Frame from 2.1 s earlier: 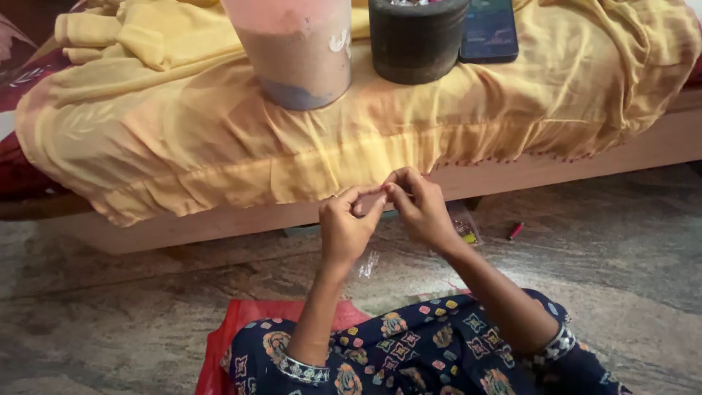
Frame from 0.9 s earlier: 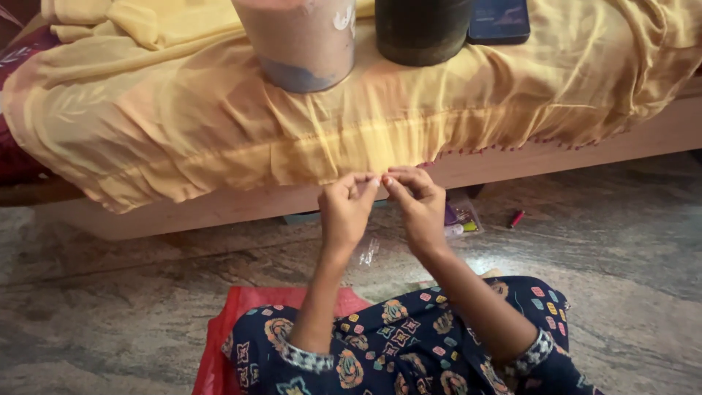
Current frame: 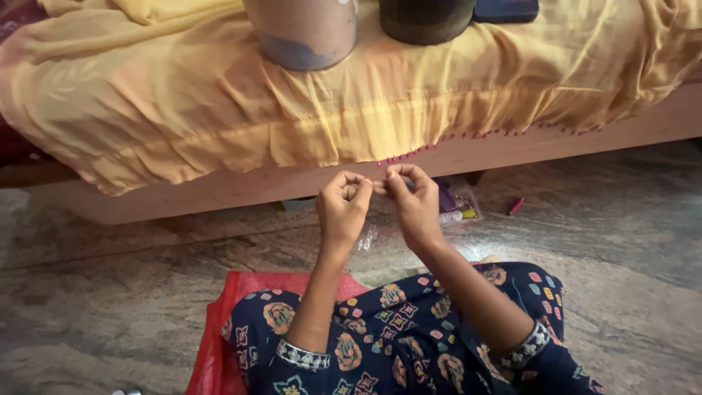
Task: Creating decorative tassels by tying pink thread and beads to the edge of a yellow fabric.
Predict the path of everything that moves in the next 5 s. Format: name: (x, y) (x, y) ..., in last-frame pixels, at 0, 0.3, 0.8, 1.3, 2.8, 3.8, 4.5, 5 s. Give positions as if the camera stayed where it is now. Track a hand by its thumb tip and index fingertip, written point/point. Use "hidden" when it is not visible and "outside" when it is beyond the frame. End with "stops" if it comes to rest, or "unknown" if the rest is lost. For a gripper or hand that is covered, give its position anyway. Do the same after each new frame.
large metal scissors with black handles: hidden hidden hidden hidden hidden outside (485, 333) (449, 208)
needle with pink thread: (375, 181) (375, 169) (390, 167) (381, 173) (370, 189) (405, 222) (413, 242) hidden
left hand: (366, 178)/(366, 187) (369, 159)/(377, 171) (384, 174)/(383, 165) (376, 170)/(373, 168) (367, 190)/(365, 193) (371, 171)/(372, 172) (369, 177)/(373, 177) (365, 181)/(369, 181)
right hand: (393, 172)/(389, 173) (394, 186)/(387, 177) (394, 169)/(392, 168) (390, 177)/(390, 171) (384, 172)/(381, 174) outside (532, 359)/(519, 344) (471, 258)/(496, 240)

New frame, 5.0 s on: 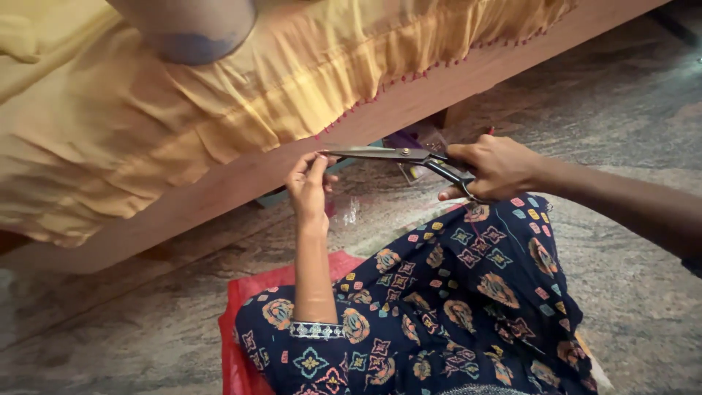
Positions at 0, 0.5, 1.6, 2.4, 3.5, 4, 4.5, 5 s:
large metal scissors with black handles: (411, 156) (420, 160) (489, 334) stops
needle with pink thread: hidden hidden (477, 203) (457, 143) (416, 196) (362, 232) (353, 228) (350, 236)
left hand: (321, 157)/(326, 154) (323, 163)/(326, 160) (395, 266)/(395, 258) (411, 275)/(403, 282) (404, 248)/(404, 248) (354, 237)/(352, 228) (333, 233)/(343, 225) (336, 234)/(347, 228)
right hand: (443, 199)/(465, 172) (452, 189)/(471, 174) (487, 236)/(483, 232) (457, 139)/(459, 136) (420, 192)/(417, 191) (366, 228)/(365, 230) (360, 234)/(361, 230) (360, 242)/(358, 238)

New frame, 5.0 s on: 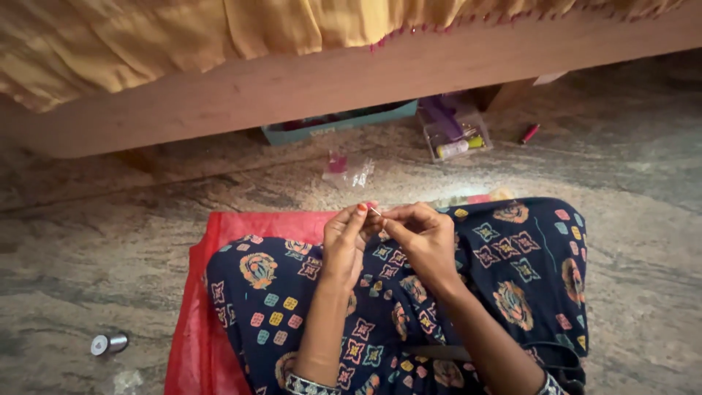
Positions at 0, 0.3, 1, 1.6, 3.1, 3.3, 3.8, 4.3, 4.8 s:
needle with pink thread: (378, 214) (381, 213) (384, 214) (382, 202) (362, 89) (363, 88) (360, 87) (362, 84) (358, 68)
left hand: (360, 208)/(373, 205) (366, 207)/(378, 205) (365, 203)/(380, 203) (375, 204)/(382, 203) (347, 72)/(348, 84) (347, 73)/(350, 83) (347, 74)/(349, 81) (352, 72)/(354, 75) (355, 66)/(357, 65)
right hand: (387, 224)/(386, 218) (389, 220)/(387, 215) (392, 222)/(389, 217) (388, 205)/(386, 199) (368, 98)/(368, 89) (368, 100)/(368, 90) (363, 95)/(363, 86) (374, 92)/(378, 77) (367, 55)/(370, 45)

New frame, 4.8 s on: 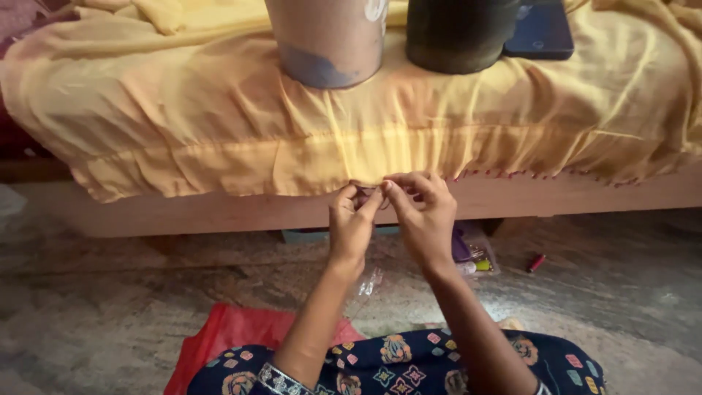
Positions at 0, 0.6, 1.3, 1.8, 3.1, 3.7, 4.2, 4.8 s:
needle with pink thread: (384, 189) (418, 245) (518, 290) (548, 310) (414, 278) (408, 273) (415, 297) (422, 296)
small pink bead: hidden hidden hidden hidden (405, 290) (403, 285) (402, 287) (398, 247)
left hand: (382, 186)/(383, 185) (379, 224)/(386, 221) (393, 214)/(396, 209) (390, 213)/(393, 209) (400, 295)/(394, 296) (399, 292)/(394, 289) (389, 288)/(390, 284) (393, 248)/(393, 247)
right hand: (393, 182)/(397, 175) (449, 255)/(443, 256) (626, 354)/(622, 359) outside (431, 269)/(431, 262) (419, 277)/(415, 268) (446, 344)/(436, 332) outside

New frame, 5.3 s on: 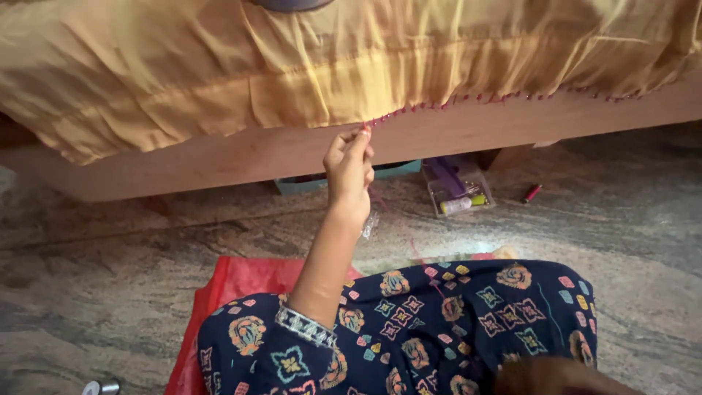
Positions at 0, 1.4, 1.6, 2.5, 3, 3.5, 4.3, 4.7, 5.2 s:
needle with pink thread: (422, 263) (391, 242) (401, 271) (403, 294) (465, 302) (392, 261) (387, 257) (389, 258) (393, 255)
left hand: (365, 133)/(364, 135) (379, 247)/(379, 248) (364, 262)/(353, 270) (312, 278)/(312, 272) (282, 281)/(277, 249) (368, 253)/(371, 218) (373, 246)/(379, 215) (377, 248)/(385, 218) (379, 245)/(389, 219)
right hand: (486, 363)/(488, 364) (401, 231)/(393, 236) (444, 259)/(436, 258) (506, 343)/(514, 354) (484, 320)/(485, 317) (402, 266)/(402, 260) (399, 267)/(397, 258) (400, 267)/(399, 260) (404, 265)/(403, 259)

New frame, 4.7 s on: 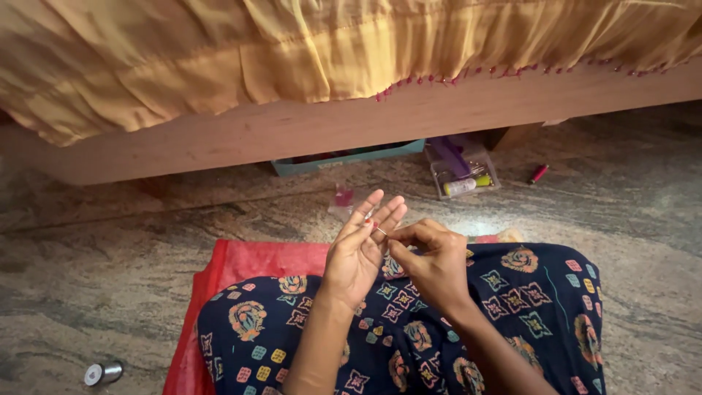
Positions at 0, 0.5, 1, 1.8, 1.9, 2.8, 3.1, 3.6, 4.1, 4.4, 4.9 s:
needle with pink thread: (383, 233) (387, 230) (387, 230) (386, 230) (386, 230) (412, 224) (456, 227) (439, 232) (388, 233) stops
left hand: (371, 223)/(380, 193) (373, 220)/(383, 194) (368, 216)/(383, 195) (371, 215)/(384, 195) (371, 215)/(384, 195) (367, 210)/(382, 199) (397, 289)/(402, 284) (403, 275)/(403, 272) (367, 228)/(378, 227) (368, 229)/(378, 229) (375, 229)/(384, 225)
right hand: (393, 242)/(392, 235) (398, 240)/(396, 234) (399, 241)/(398, 235) (396, 240)/(395, 233) (396, 240)/(394, 233) (417, 230)/(417, 226) (473, 221)/(474, 217) (446, 229)/(447, 225) (396, 242)/(396, 236) stops

